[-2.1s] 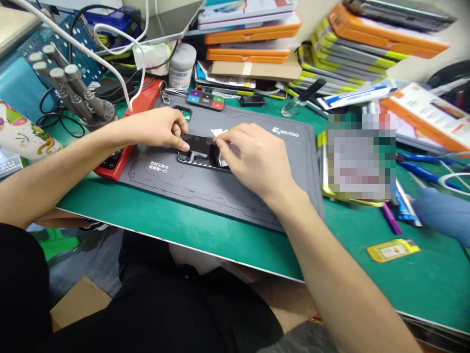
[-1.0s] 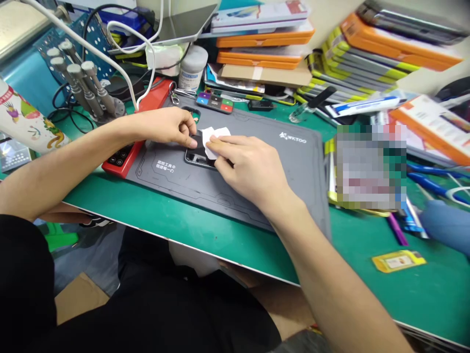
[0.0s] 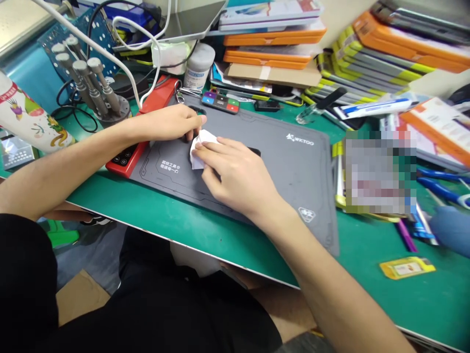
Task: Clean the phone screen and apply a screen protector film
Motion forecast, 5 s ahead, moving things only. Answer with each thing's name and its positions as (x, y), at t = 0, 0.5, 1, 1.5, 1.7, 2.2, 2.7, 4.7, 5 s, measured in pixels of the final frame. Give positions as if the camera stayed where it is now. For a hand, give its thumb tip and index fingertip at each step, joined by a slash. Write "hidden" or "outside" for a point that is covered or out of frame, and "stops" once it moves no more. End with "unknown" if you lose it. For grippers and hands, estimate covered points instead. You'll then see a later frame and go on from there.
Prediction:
white cleaning wipe: (202, 147) (208, 142) (216, 136) (220, 131) (244, 131) (270, 140) (264, 155) (297, 145) (297, 145)
left hand: (209, 121)/(199, 137) (209, 123)/(199, 138) (207, 119)/(201, 136) (204, 109)/(197, 125) (203, 110)/(193, 128) (211, 155)/(214, 133) (209, 163)/(217, 138) (202, 161)/(213, 150) (203, 161)/(215, 151)
right hand: (208, 161)/(190, 156) (210, 158)/(191, 154) (215, 151)/(195, 144) (225, 145)/(208, 141) (250, 138)/(242, 147) (268, 144)/(260, 143) (242, 154)/(253, 156) (255, 173)/(244, 164) (252, 172)/(242, 166)

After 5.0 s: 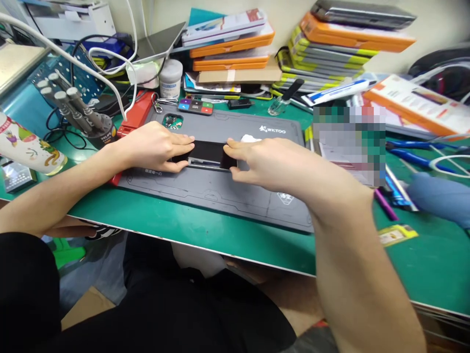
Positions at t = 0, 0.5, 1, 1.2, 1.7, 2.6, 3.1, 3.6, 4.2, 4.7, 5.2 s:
left hand: (184, 164)/(195, 154) (187, 167)/(195, 154) (185, 164)/(195, 154) (185, 164)/(196, 154) (185, 166)/(197, 153) (188, 169)/(196, 153) (188, 168)/(196, 153) (187, 166)/(196, 152) (187, 161)/(196, 150) (188, 158)/(193, 148) (186, 162)/(193, 139)
right hand: (231, 168)/(223, 164) (237, 167)/(224, 165) (238, 161)/(230, 159) (238, 161)/(231, 158) (239, 160)/(231, 160) (242, 162)/(234, 168) (241, 164)/(235, 169) (240, 163)/(233, 166) (236, 162)/(228, 157) (226, 162)/(221, 140) (223, 164)/(219, 138)

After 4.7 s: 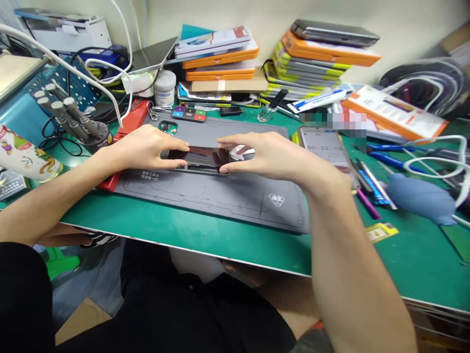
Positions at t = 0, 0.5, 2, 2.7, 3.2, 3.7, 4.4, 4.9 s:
left hand: (183, 163)/(188, 154) (181, 167)/(187, 145) (175, 171)/(189, 139) stops

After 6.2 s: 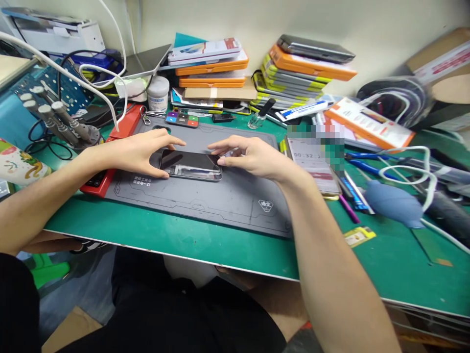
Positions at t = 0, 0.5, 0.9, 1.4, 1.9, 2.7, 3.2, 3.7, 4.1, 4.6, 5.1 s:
right hand: (214, 163)/(206, 151) (215, 169)/(206, 153) (215, 174)/(205, 154) (214, 170)/(206, 153) (209, 158)/(207, 152) (209, 156)/(205, 152) (209, 155)/(205, 153) (209, 155)/(204, 153) (207, 155)/(203, 152) (208, 162)/(203, 158) (204, 153)/(203, 149)

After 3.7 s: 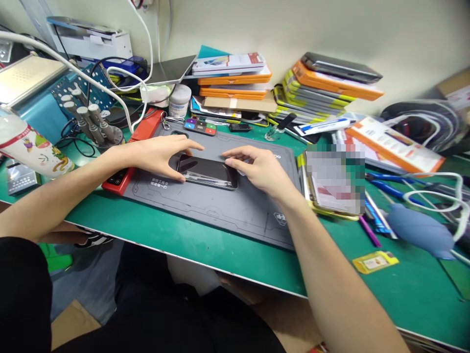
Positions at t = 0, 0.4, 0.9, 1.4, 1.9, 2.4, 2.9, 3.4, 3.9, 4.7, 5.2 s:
white cleaning wipe: (250, 167) (250, 167) (250, 167) (250, 167) (250, 167) (250, 167) (250, 167) (250, 167) (250, 167) (250, 167) (235, 165)
right hand: (226, 162)/(221, 159) (225, 162)/(220, 159) (225, 169)/(220, 164) (221, 159)/(220, 156) (221, 175)/(217, 158) (222, 174)/(216, 159) (229, 171)/(220, 161) (231, 174)/(221, 162) (231, 173)/(221, 162) (253, 151)/(249, 145) (255, 163)/(247, 163)

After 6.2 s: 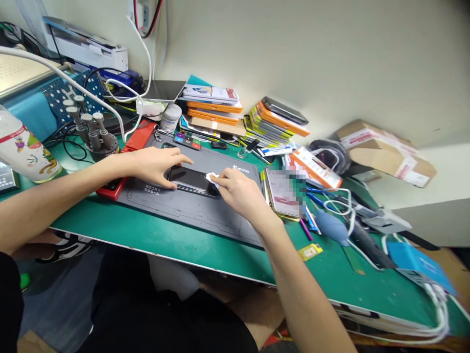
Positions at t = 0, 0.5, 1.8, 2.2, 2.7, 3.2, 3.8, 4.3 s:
white cleaning wipe: (212, 178) (212, 184) (207, 178) (210, 187) (208, 192) (204, 190) (201, 179) (198, 185)
right hand: (219, 183)/(206, 181) (218, 190)/(209, 186) (214, 184)/(204, 182) (216, 193)/(206, 188) (214, 197)/(204, 193) (210, 194)/(200, 190) (205, 186)/(197, 183) (203, 192)/(195, 189)

